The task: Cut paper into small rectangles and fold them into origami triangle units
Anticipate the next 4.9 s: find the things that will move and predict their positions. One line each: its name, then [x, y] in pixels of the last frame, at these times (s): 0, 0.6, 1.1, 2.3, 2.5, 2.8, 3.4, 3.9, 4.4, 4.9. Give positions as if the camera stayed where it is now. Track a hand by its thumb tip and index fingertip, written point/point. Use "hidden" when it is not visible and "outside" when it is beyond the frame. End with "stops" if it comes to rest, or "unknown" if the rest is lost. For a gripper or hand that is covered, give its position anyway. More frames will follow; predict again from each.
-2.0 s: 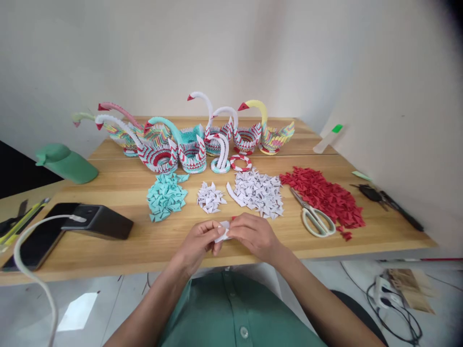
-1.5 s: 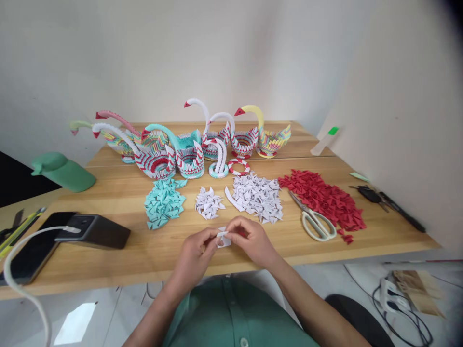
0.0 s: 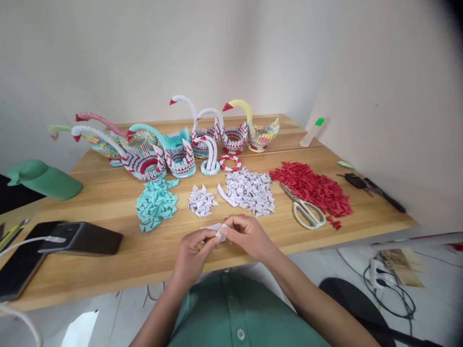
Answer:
left hand: [219, 237]/[218, 246] [217, 239]/[218, 244] [212, 241]/[215, 247] [212, 233]/[212, 239] [211, 231]/[210, 240] [213, 230]/[211, 239] [215, 233]/[212, 243] [211, 229]/[211, 236] [212, 230]/[210, 228] [215, 233]/[209, 228]
right hand: [220, 229]/[225, 238] [221, 223]/[234, 240] [217, 230]/[230, 244] [217, 230]/[219, 234] [219, 224]/[218, 230] [220, 226]/[219, 233] [218, 225]/[224, 235] [214, 229]/[218, 236] [216, 229]/[214, 228] [219, 229]/[213, 227]

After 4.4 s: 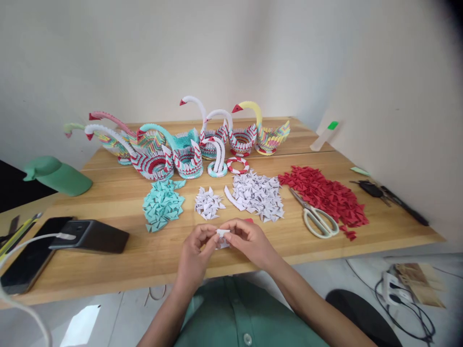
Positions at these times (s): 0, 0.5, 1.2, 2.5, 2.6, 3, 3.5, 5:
left hand: [220, 234]/[217, 232] [222, 238]/[216, 232] [220, 236]/[223, 236] [224, 233]/[229, 223] [224, 232]/[229, 222] [224, 229]/[224, 220] [225, 231]/[226, 221] [226, 232]/[228, 223]
right hand: [224, 233]/[221, 232] [227, 233]/[221, 231] [229, 232]/[221, 230] [233, 232]/[229, 228] [233, 231]/[229, 227] [231, 230]/[224, 225] [230, 230]/[226, 227] [235, 229]/[230, 225]

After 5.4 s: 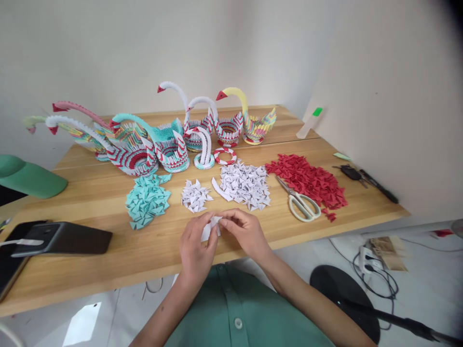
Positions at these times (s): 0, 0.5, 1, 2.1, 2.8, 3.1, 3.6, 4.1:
left hand: [213, 224]/[215, 214] [215, 226]/[217, 216] [216, 227]/[219, 219] [216, 226]/[218, 230] [213, 225]/[214, 232] [214, 222]/[214, 225] [216, 222]/[217, 221] [214, 221]/[216, 228]
right hand: [220, 220]/[216, 217] [222, 219]/[220, 218] [223, 219]/[219, 207] [220, 221]/[221, 224] [216, 225]/[218, 228] [218, 220]/[218, 221] stops

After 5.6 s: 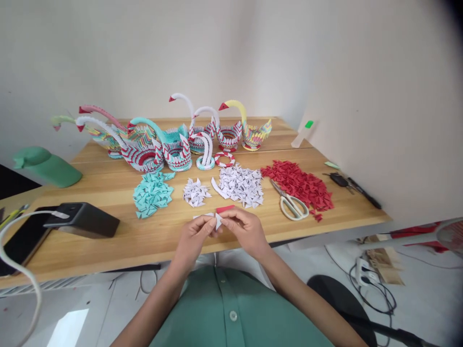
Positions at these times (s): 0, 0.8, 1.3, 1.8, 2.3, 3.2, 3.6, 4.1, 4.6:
small folded white paper piece: [218, 222] [216, 208] [210, 206] [214, 206] [214, 205] [216, 195] [204, 187] [206, 190] [209, 192]
white-handled scissors: [288, 200] [288, 200] [288, 200] [288, 200] [288, 200] [288, 200] [285, 197] [268, 219] [243, 228]
left hand: [216, 220]/[218, 230] [215, 212]/[217, 212] [211, 203]/[213, 210] [214, 209]/[216, 207] [212, 206]/[216, 207] [215, 193]/[221, 198] [202, 185]/[205, 186] [204, 187]/[206, 189] [207, 188]/[211, 190]
right hand: [221, 219]/[218, 218] [217, 205]/[217, 210] [219, 206]/[212, 207] [218, 205]/[215, 204] [218, 201]/[215, 205] [221, 197]/[215, 196] [284, 197]/[278, 195] [272, 214]/[264, 200] [254, 226]/[239, 210]

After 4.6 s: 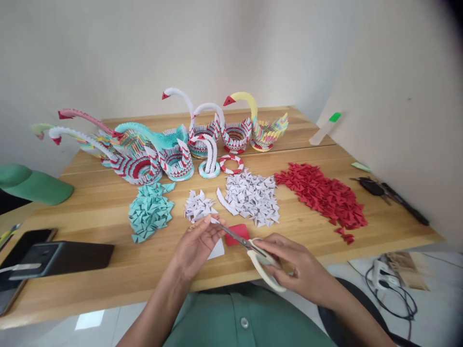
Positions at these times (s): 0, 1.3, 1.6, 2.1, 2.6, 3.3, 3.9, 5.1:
right hand: [271, 264]/[252, 243] [262, 257]/[247, 243] [261, 256]/[246, 243] [262, 256]/[246, 242] [263, 257]/[247, 243] [265, 257]/[249, 243] [266, 258]/[249, 243] [262, 255]/[248, 238]

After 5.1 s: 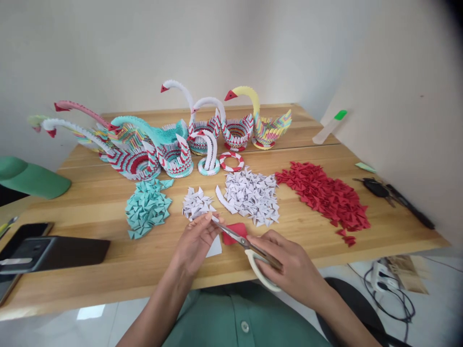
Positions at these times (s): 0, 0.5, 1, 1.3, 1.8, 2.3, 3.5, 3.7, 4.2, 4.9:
small folded white paper piece: [215, 219] [214, 219] [216, 218] [213, 219] [209, 222] [198, 224] [200, 220] [202, 221] [204, 223] [199, 217]
white-handled scissors: [250, 250] [251, 250] [245, 246] [242, 246] [244, 252] [238, 255] [239, 251] [240, 252] [242, 253] [271, 240]
left hand: [213, 213]/[217, 216] [213, 213]/[217, 215] [214, 216]/[216, 214] [211, 217]/[213, 216] [207, 219]/[209, 217] [195, 219]/[200, 220] [198, 214]/[203, 216] [200, 215]/[205, 217] [202, 216]/[206, 219] [197, 214]/[198, 214]
right hand: [260, 256]/[246, 238] [260, 256]/[246, 238] [255, 252]/[243, 234] [250, 253]/[238, 235] [253, 261]/[241, 240] [248, 265]/[236, 245] [248, 259]/[234, 243] [250, 260]/[236, 244] [250, 261]/[236, 245] [277, 245]/[268, 227]

